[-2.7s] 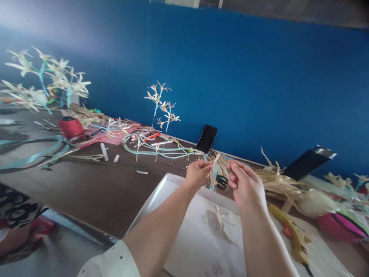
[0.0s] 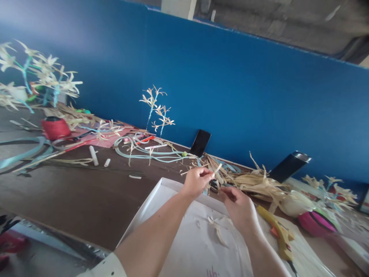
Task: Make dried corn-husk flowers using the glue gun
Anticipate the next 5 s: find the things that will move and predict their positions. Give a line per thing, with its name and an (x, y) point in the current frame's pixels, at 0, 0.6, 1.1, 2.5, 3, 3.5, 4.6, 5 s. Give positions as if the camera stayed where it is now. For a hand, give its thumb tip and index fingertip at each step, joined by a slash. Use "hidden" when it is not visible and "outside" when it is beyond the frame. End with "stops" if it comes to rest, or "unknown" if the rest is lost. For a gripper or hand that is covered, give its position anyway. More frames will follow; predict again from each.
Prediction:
small corn-husk petal: (219, 187) (230, 176) (227, 174) (227, 174) (226, 174) (226, 174) (225, 172) (225, 171)
right hand: (220, 191)/(219, 191) (228, 177)/(230, 177) (224, 173)/(226, 174) (224, 175)/(225, 175) (224, 174)/(225, 175) (224, 175)/(224, 175) (221, 176)/(221, 174) (218, 176)/(218, 176)

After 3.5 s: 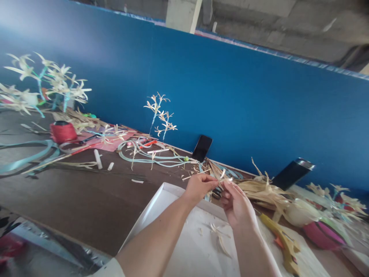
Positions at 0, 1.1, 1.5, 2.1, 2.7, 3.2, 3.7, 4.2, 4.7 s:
right hand: (226, 181)/(226, 181) (223, 183)/(223, 180) (220, 182)/(220, 182) (221, 182)/(220, 182) (220, 183)/(220, 182) (220, 182)/(220, 183) (221, 183)/(221, 182) stops

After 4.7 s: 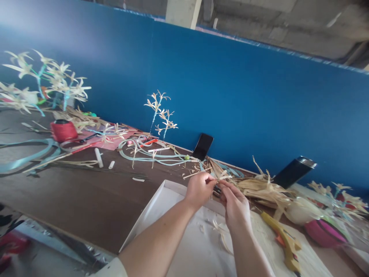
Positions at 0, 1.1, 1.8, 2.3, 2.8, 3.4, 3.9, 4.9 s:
small corn-husk petal: hidden (216, 227) (216, 227) (216, 225) (231, 208) (236, 195) (230, 190) (228, 190)
right hand: (221, 183)/(220, 180) (224, 183)/(225, 180) (232, 236)/(232, 241) (215, 224)/(217, 226) (236, 208)/(232, 209) (241, 195)/(241, 195) (234, 191)/(235, 188) (230, 193)/(231, 188)

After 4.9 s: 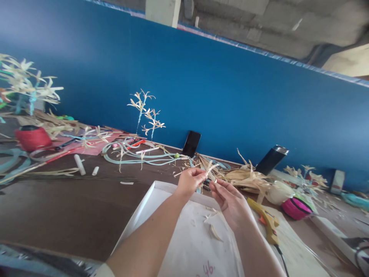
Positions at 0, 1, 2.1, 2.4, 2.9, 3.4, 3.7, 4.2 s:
small corn-husk petal: (214, 182) (217, 178) (213, 176) (220, 176) (214, 177) (219, 177) (218, 179) (213, 180)
left hand: (209, 173)/(207, 174) (212, 179)/(210, 178) (208, 171)/(206, 172) (208, 171)/(206, 171) (208, 171)/(206, 172) (210, 173)/(210, 172) (197, 164)/(196, 163) (208, 171)/(210, 173)
right hand: (216, 185)/(218, 180) (213, 182)/(215, 178) (210, 174)/(211, 177) (215, 175)/(216, 175) (207, 178)/(209, 178) (215, 178)/(215, 177) (215, 179)/(215, 179) (211, 180)/(210, 180)

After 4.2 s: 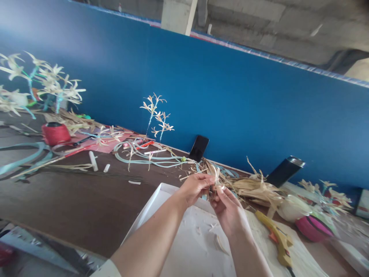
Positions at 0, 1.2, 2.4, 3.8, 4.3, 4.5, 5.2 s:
corn-husk flower on thin stem: (216, 175) (221, 175) (223, 179) (222, 177) (223, 178) (222, 177) (224, 183)
small corn-husk petal: (222, 189) (234, 182) (232, 182) (229, 178) (228, 176) (227, 176) hidden
left hand: (217, 179)/(218, 180) (220, 180)/(219, 181) (223, 184)/(221, 184) (222, 182)/(220, 182) (222, 183)/(219, 183) (221, 182)/(220, 182) (225, 188)/(223, 188)
right hand: (219, 188)/(218, 187) (229, 183)/(228, 182) (227, 183)/(225, 184) (226, 180)/(226, 180) (226, 180)/(225, 180) (229, 179)/(225, 179) (301, 263)/(302, 271)

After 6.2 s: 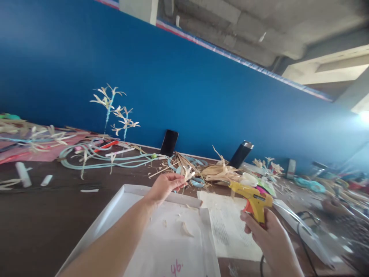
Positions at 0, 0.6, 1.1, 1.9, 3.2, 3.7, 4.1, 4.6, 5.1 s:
corn-husk flower on thin stem: (188, 175) (187, 173) (186, 172) (187, 173) (185, 172) (187, 173) (187, 173) (185, 173) (183, 168)
yellow hot glue gun: (254, 199) (222, 200) (204, 197) (205, 197) (241, 207) (243, 209) (240, 209) (237, 210) (233, 211)
left hand: (187, 179)/(186, 182) (185, 176)/(185, 178) (184, 175)/(185, 177) (185, 176)/(185, 177) (184, 175)/(185, 177) (185, 177)/(186, 179) (185, 177)/(186, 179) (184, 176)/(185, 177) (182, 172)/(183, 173)
right hand: (242, 212)/(247, 213) (220, 212)/(219, 213) (205, 203)/(205, 204) (204, 204)/(204, 207) (235, 212)/(234, 214) (239, 214)/(244, 223) unknown

